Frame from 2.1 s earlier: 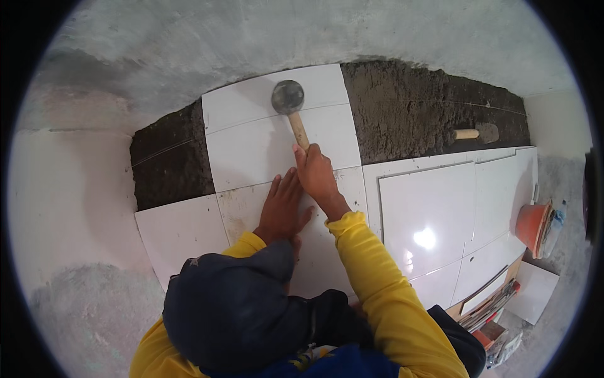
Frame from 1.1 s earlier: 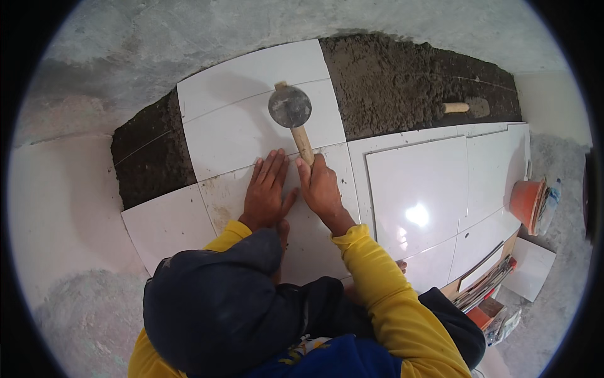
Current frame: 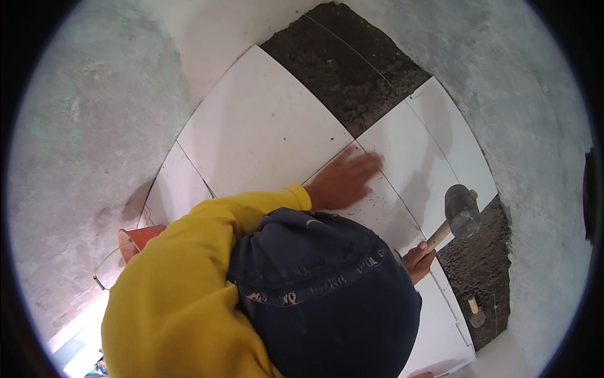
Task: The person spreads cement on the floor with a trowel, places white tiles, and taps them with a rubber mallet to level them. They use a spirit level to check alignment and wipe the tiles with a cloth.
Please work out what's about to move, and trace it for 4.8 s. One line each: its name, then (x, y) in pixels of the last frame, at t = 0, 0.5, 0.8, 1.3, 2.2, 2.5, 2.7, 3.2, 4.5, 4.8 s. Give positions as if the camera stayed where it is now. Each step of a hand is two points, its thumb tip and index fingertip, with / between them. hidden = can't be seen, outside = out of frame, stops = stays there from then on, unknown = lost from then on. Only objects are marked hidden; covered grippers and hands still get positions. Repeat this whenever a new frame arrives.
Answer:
rubber mallet with wooden handle: (451, 225) (437, 222) (413, 204) (424, 221) (419, 221) (410, 208) (418, 191) (422, 179) (419, 207) (419, 211)
left hand: (369, 192)/(378, 165) (387, 226)/(402, 201) (374, 218)/(390, 196) (382, 211)/(400, 192) (412, 180)/(423, 165) (411, 145)/(423, 125) (407, 136)/(417, 112) (409, 135)/(418, 111) (365, 159)/(371, 116) (377, 182)/(392, 163)
right hand: (427, 242)/(419, 247) (410, 241)/(419, 239) (396, 230)/(406, 232) (400, 241)/(400, 240) (392, 241)/(390, 240) (388, 231)/(388, 231) (396, 220)/(397, 220) (398, 207)/(393, 212) (392, 230)/(386, 231) (391, 232)/(386, 232)

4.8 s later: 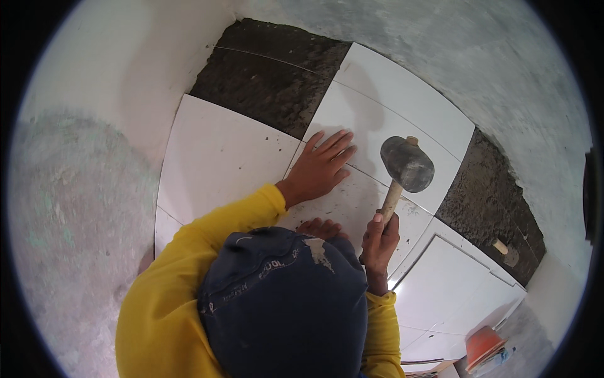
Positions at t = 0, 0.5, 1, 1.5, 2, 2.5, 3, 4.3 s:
rubber mallet with wooden handle: (399, 181) (355, 184) (349, 177) (346, 173) (331, 169) (343, 172) (368, 180) (424, 266)
left hand: (345, 171)/(352, 146) (361, 126)/(366, 103) (358, 112)/(361, 88) (335, 80)/(330, 57) (368, 193)/(381, 170) (368, 204)/(382, 184) (344, 189)/(354, 167) (321, 142)/(319, 115)
right hand: (378, 214)/(376, 215) (350, 219)/(358, 211) (345, 218)/(358, 208) (341, 217)/(355, 208) (331, 217)/(347, 206) (339, 219)/(355, 207) (352, 219)/(358, 211) (431, 310)/(443, 306)

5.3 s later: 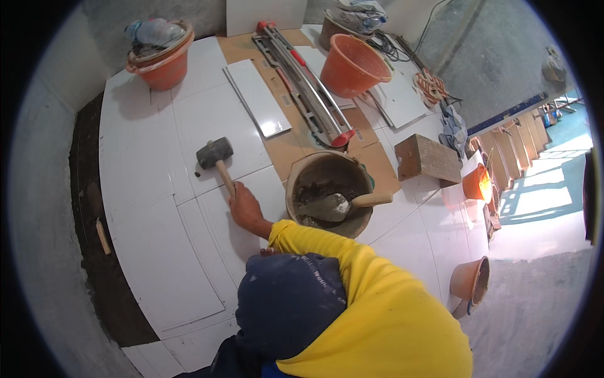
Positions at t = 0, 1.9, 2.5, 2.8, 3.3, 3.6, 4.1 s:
rubber mallet with wooden handle: (220, 164) (206, 167) stops
blue spirit level: (507, 113) (507, 113) (507, 113) (507, 113) (507, 113) (511, 120) (523, 134)
left hand: (157, 377)/(146, 373) outside outside outside (487, 337)/(463, 346) (516, 280)/(497, 297) (530, 169)/(520, 162)
right hand: (230, 199)/(239, 186) (280, 259)/(288, 254) (392, 272)/(386, 281) (545, 264)/(521, 283) (526, 198)/(521, 198) (519, 121)/(514, 111) (535, 126)/(531, 121)

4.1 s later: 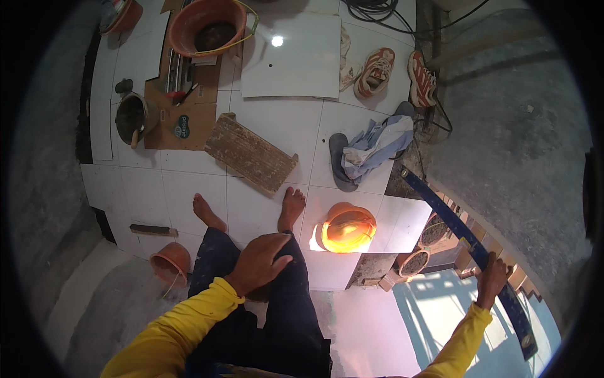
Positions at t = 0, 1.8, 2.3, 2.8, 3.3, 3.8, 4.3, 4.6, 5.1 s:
blue spirit level: (479, 253) (145, 222) (135, 263) (151, 246) (144, 254) (140, 272) (141, 265) (143, 262) (145, 256)
light blue and white cloth: (377, 146) (146, 186) (97, 185) (128, 166) (128, 214) (121, 168) (127, 195) (129, 188) (124, 190)
left hand: (289, 260)/(287, 237) (132, 283)/(129, 282) (119, 277)/(119, 281) (129, 238)/(131, 243) (126, 239)/(128, 243) (124, 245)/(127, 248) (125, 243)/(128, 246) (125, 242)/(129, 246) (131, 244)/(136, 249)
right hand: (490, 271)/(493, 256) (119, 166)/(129, 148) (93, 176)/(95, 173) (124, 168)/(118, 154) (126, 218)/(125, 222) (117, 165)/(114, 162) (127, 198)/(125, 205) (137, 190)/(137, 200) (129, 190)/(126, 196)

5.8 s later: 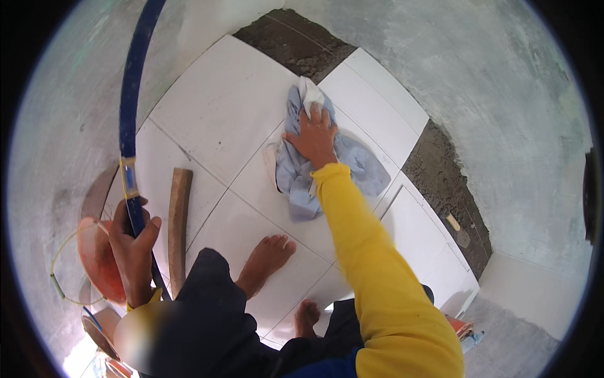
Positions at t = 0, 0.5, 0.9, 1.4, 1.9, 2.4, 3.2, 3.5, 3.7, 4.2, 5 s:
blue spirit level: (127, 146) (272, 141) (284, 155) (284, 161) (273, 168) (274, 166) (290, 130) stops
light blue and white cloth: (319, 159) (352, 209) stops
left hand: (157, 220)/(146, 204) (238, 204)/(226, 200) (247, 212)/(236, 208) (255, 223)/(239, 201) (243, 240)/(237, 217) (244, 226)/(241, 207) (268, 169)/(264, 153) (262, 182)/(254, 163) stops
right hand: (295, 132)/(302, 114) (351, 182)/(368, 176) (363, 168)/(376, 170) (394, 116)/(398, 111) (390, 116)/(392, 116) (398, 105)/(401, 105) (385, 127)/(392, 120) (355, 171)/(366, 162) stops

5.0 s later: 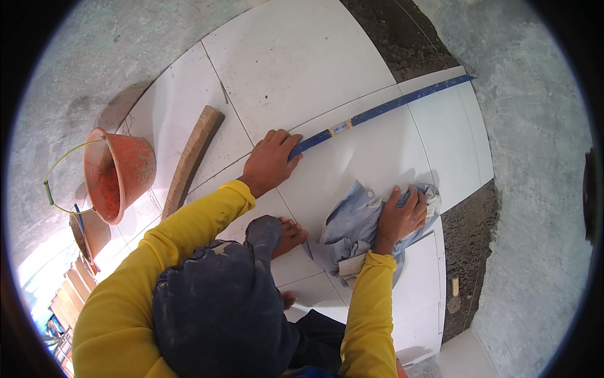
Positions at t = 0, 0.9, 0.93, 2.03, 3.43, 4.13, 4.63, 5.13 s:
blue spirit level: (354, 121) (355, 124) (354, 122) (343, 102) (325, 54) (331, 84) (344, 113) (353, 117)
left hand: (299, 157)/(299, 138) (299, 159)/(299, 141) (298, 158)/(299, 139) (289, 148)/(284, 136) (261, 133)/(252, 105) (283, 143)/(266, 127) (294, 154)/(284, 137) (295, 156)/(291, 141)

